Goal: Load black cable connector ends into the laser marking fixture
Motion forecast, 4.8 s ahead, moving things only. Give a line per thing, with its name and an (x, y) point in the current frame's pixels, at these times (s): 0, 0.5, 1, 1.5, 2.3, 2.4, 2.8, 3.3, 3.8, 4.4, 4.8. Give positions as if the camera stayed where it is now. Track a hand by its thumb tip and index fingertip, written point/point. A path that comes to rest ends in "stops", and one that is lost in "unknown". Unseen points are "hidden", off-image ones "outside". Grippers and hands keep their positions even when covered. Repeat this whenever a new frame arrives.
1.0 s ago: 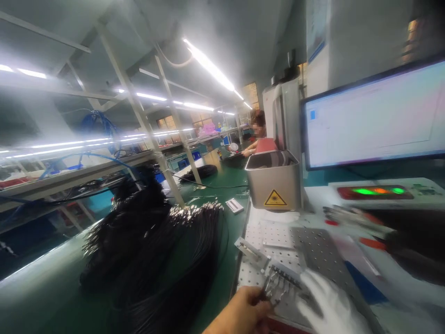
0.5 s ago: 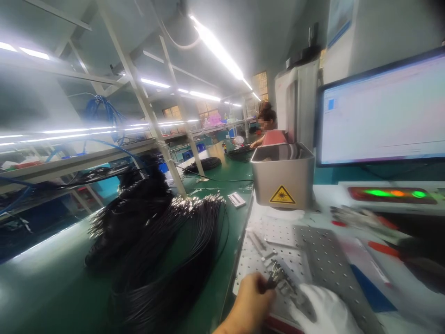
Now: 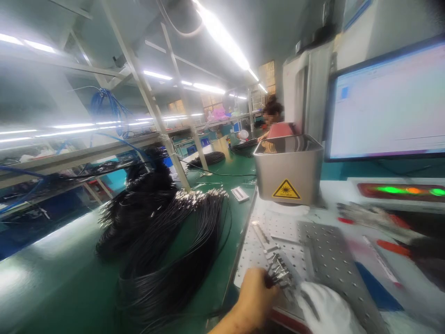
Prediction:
bunch of black cables with metal connectors: (275, 273) (274, 271) (274, 271) (275, 269) (276, 265) (274, 265) (272, 264) (273, 263) (275, 264) (270, 262) (272, 262)
left hand: (275, 293)/(268, 292) (277, 292)/(269, 292) (269, 279)/(265, 285) (273, 279)/(271, 285) (273, 277)/(275, 282) (269, 274)/(270, 282) (264, 270)/(264, 274) (270, 273)/(271, 277) (273, 277)/(275, 277) (264, 264)/(264, 269) (269, 269)/(269, 274)
right hand: (306, 293)/(302, 287) (324, 304)/(294, 284) (313, 294)/(298, 283) (319, 299)/(294, 283) (310, 290)/(288, 278) (312, 293)/(287, 278) (310, 293)/(286, 276) (309, 288)/(287, 276) (307, 289)/(283, 274) (307, 286)/(281, 274) (302, 286)/(280, 274)

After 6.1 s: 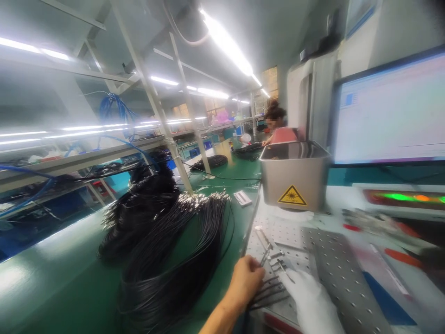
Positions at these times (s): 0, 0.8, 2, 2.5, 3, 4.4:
left hand: (261, 273)/(261, 270) (273, 274)/(272, 278) (260, 270)/(268, 271) (265, 271)/(272, 274) (267, 281)/(275, 275) (299, 316)/(301, 294)
right hand: (301, 289)/(279, 274) (306, 285)/(282, 275) (307, 291)/(278, 270) (303, 290)/(278, 271) (298, 277)/(278, 271) (296, 256)/(287, 253)

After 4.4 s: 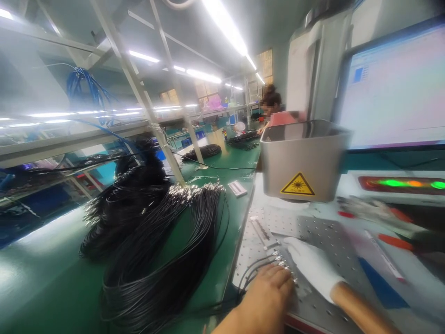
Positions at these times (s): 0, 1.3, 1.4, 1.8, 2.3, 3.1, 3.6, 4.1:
bunch of black cables with metal connectors: (270, 263) (266, 264) (267, 264) (270, 258) (269, 262) (280, 265) (270, 262) (279, 269)
left hand: (295, 307)/(297, 284) (297, 306)/(292, 280) (297, 305)/(293, 279) (284, 292)/(284, 269) (290, 300)/(290, 275) (281, 280)/(284, 265) (293, 299)/(294, 284) (273, 277)/(284, 263)
right hand: (292, 246)/(282, 243) (282, 245)/(282, 250) (282, 245)/(283, 252) (286, 245)/(284, 255) (286, 247)/(285, 256) (289, 250)/(284, 256) (274, 251)/(281, 253) (279, 256)/(278, 247)

